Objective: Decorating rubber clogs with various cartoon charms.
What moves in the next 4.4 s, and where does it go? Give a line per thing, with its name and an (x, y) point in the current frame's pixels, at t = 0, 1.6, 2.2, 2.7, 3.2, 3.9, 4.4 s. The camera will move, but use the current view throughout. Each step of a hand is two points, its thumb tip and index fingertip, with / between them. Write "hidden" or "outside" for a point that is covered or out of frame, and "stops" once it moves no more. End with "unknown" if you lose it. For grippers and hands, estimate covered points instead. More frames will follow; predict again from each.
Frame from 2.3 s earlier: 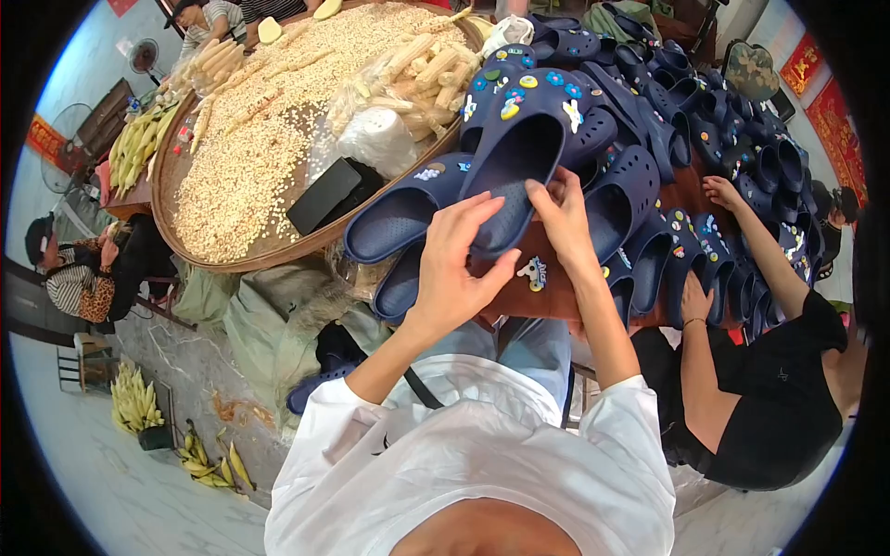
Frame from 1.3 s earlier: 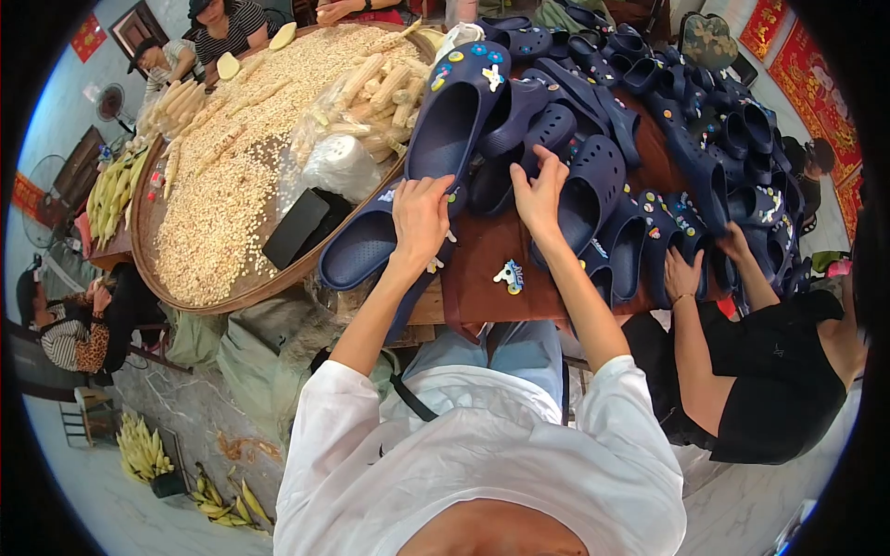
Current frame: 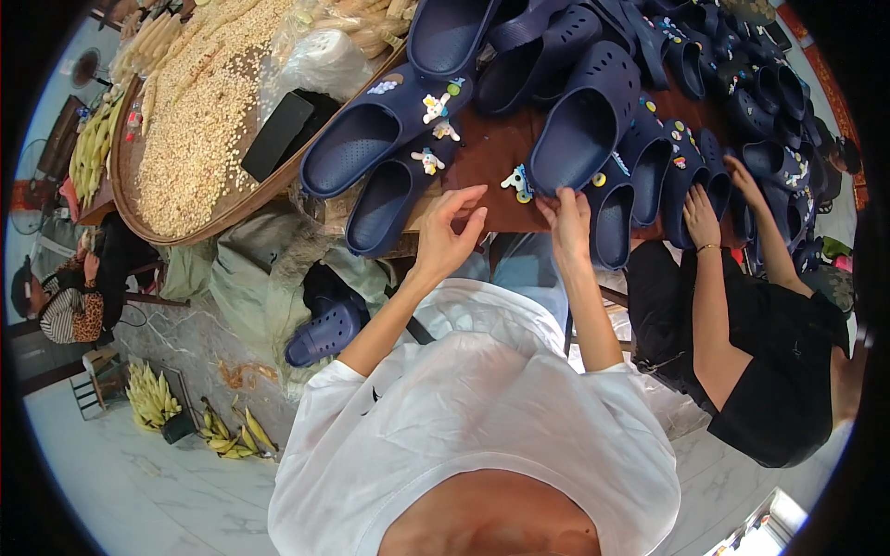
navy perforated clog: (587, 121) (478, 221) (478, 211) (477, 207) hidden hidden hidden
white bunny charm with yellow accents: (515, 179) (538, 186) (522, 155) (505, 153) (504, 161) (501, 196) (497, 197)
left hand: (483, 213)/(482, 190) (445, 239)/(438, 215) (445, 229)/(441, 206) (472, 196)/(481, 183) unknown
right hand: (559, 187)/(559, 184) (542, 200)/(544, 178) (531, 154)/(531, 151) (514, 148)/(512, 144) (506, 155)/(503, 148) (512, 193)/(511, 181) (512, 211)/(516, 190)

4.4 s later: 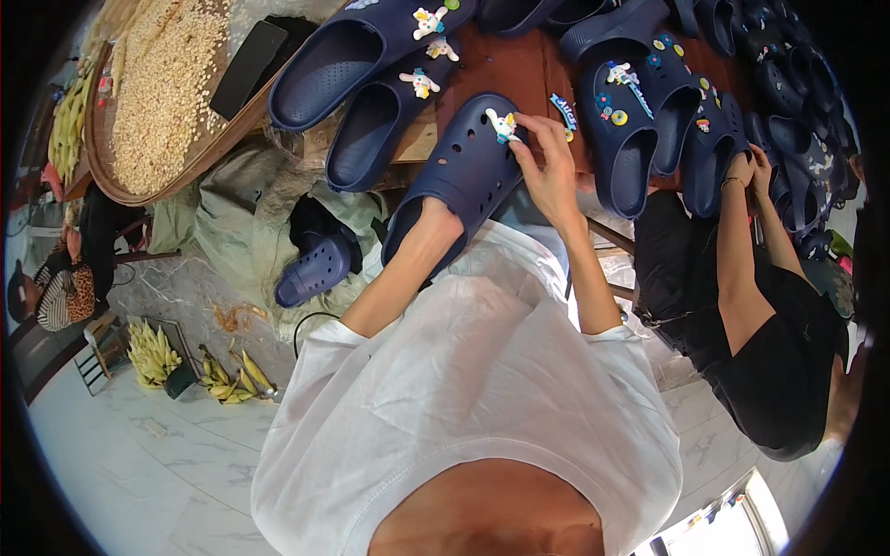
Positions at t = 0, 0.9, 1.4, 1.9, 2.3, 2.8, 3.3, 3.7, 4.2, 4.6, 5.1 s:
navy perforated clog: hidden hidden (459, 169) (462, 166) (464, 166) (468, 165) (478, 152) stops
white bunny charm with yellow accents: (502, 126) hidden hidden (537, 120) (537, 122) (532, 117) (527, 111) (526, 105) (526, 98) stops
blue Alice lettering charm: (563, 111) (506, 121) (470, 134) (472, 130) (473, 132) (486, 132) (479, 123) (478, 118) stops
round yellow charm: (569, 135) (569, 135) (569, 135) (569, 135) (569, 135) hidden hidden hidden (540, 124) (533, 127) (523, 127)
right hand: (518, 142)/(523, 120) (521, 127)/(516, 108) (485, 144)/(482, 131) (501, 144)/(486, 126) (503, 149)/(489, 132) (507, 144)/(511, 117) (559, 116)/(553, 97) (562, 140)/(563, 125) (546, 134)/(547, 120) (540, 133)/(543, 119) (529, 129)/(536, 120)

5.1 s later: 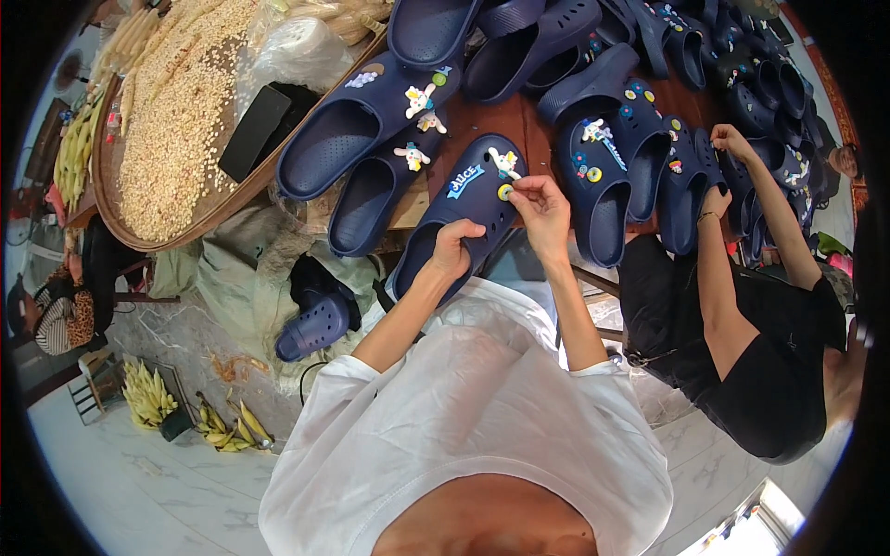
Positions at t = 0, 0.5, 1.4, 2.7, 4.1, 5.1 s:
navy perforated clog: (462, 214) (463, 214) (461, 215) (476, 179) (481, 186) (481, 186)
white bunny charm with yellow accents: (503, 163) (503, 164) (500, 161) (532, 123) stops
blue Alice lettering charm: (464, 181) (464, 182) (463, 180) (497, 127) (504, 122) (504, 122)
round yellow charm: (506, 192) (509, 193) (508, 192) (534, 150) (542, 146) (542, 146)
navy rubber clog with small charms: (311, 327) (311, 327) (311, 327) (311, 327) (324, 311) (333, 291)
left hand: (478, 230)/(495, 201) (476, 232)/(493, 220) (476, 221)/(489, 207) (485, 182)/(481, 161) (345, 283)/(336, 283) (294, 300)/(271, 286)
right hand: (512, 193)/(518, 184) (515, 192)/(521, 183) (507, 205)/(513, 188) (479, 224)/(513, 179) (502, 257)/(515, 238) (499, 269)/(507, 251)

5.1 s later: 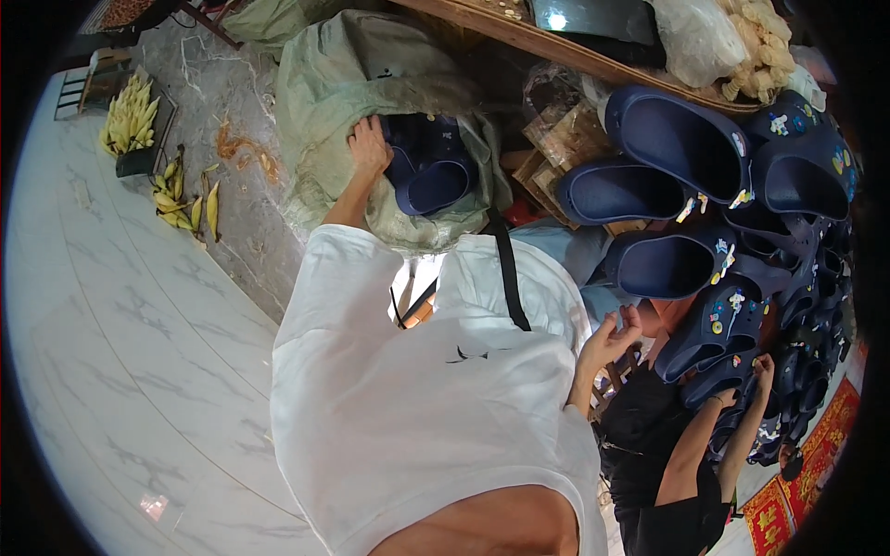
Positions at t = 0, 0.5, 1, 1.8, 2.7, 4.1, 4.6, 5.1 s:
navy clog with heel strap: (398, 133) (398, 133) (385, 134) (397, 149) (423, 190) (726, 320) (725, 319) (717, 318)
small pink charm: hidden hidden hidden hidden hidden (716, 240) (708, 244) (700, 250)
left hand: (384, 146)/(374, 115) (345, 118)/(325, 112) (389, 130)/(347, 113) (375, 168)/(362, 130) (346, 136)/(347, 108) (573, 242)/(588, 206) (674, 241)/(676, 234) (658, 277)/(684, 251)
right hand: (614, 315)/(629, 308) (609, 313)/(624, 305) (609, 313)/(623, 305) (607, 317)/(622, 309) (602, 306)/(613, 296) (732, 279)/(757, 282) (725, 273)/(755, 278) (726, 262)/(745, 263)

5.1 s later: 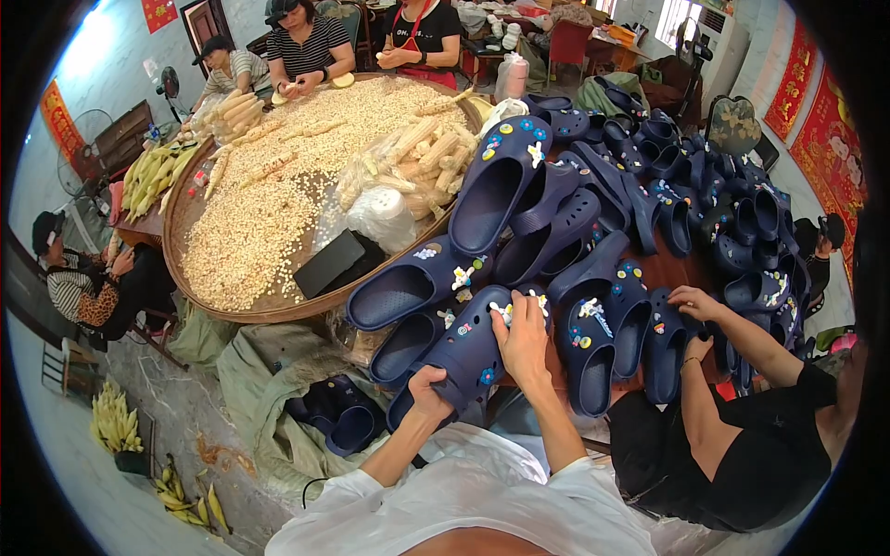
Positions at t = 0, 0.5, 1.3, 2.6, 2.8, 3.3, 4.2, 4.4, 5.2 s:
navy clog with heel strap: (459, 354) (467, 352) (447, 365) (440, 371) (441, 375) (446, 372) (446, 371) (447, 368) (454, 365)
white cartoon character charm: (502, 313) (537, 295) (522, 354) (508, 371) stops
small pink charm: (464, 329) (448, 331) (426, 347) (463, 366) (466, 368) hidden hidden hidden hidden
blue flower charm: (487, 375) (478, 375) (459, 388) hidden hidden (473, 389) hidden hidden hidden
left hand: (438, 372)/(465, 340) (428, 372)/(446, 347) (407, 382)/(425, 362) (459, 421)/(455, 398) (459, 421)/(458, 401) (453, 400)/(453, 387) (463, 396)/(464, 384) (459, 394)/(460, 383) (456, 390)/(464, 380)
right hand: (497, 312)/(516, 294) (528, 311)/(527, 307) (517, 360)/(526, 339) (452, 370)/(478, 374) (454, 371)/(478, 374) (512, 371)/(519, 370) (477, 382)/(484, 391) (479, 380)/(486, 385) (482, 376)/(492, 383)

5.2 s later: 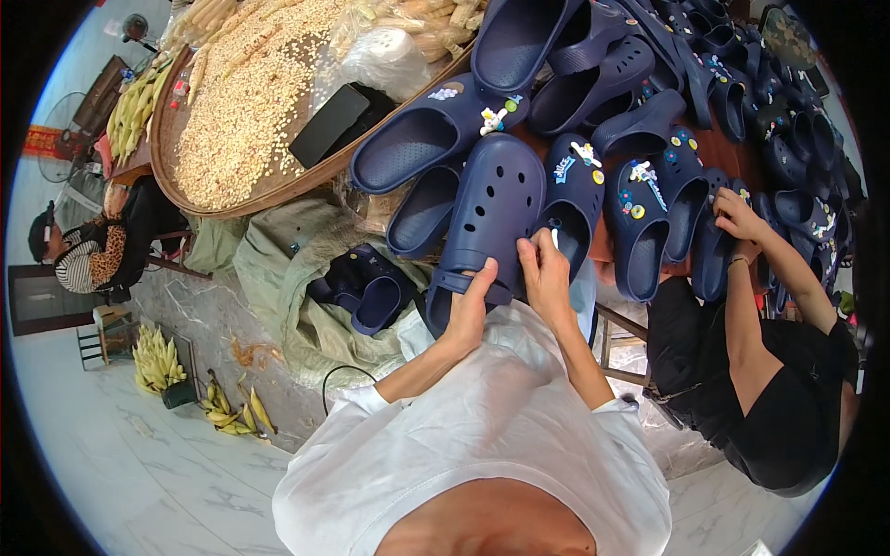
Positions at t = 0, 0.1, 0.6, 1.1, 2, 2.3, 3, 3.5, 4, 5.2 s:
navy clog with heel strap: (487, 229) (487, 226) (489, 241) (437, 200) (416, 68) (417, 69) (411, 63) (414, 64) (417, 61) (414, 49)
left hand: (490, 260)/(499, 247) (487, 256)/(496, 242) (483, 276)/(485, 250) (378, 231)/(402, 191) (376, 25)/(400, 24) (370, 17)/(394, 17) (396, 40)/(396, 37) (365, 100)/(360, 70) (474, 241)/(487, 225) (404, 70)/(377, 47)
right hand: (520, 243)/(532, 251) (525, 242)/(533, 248) (554, 240)/(568, 230) (556, 253)/(568, 226) (558, 255)/(562, 237) (557, 254)/(560, 236) (576, 240)/(579, 227) (585, 216)/(587, 202) (596, 185)/(603, 173) (588, 185)/(594, 169)

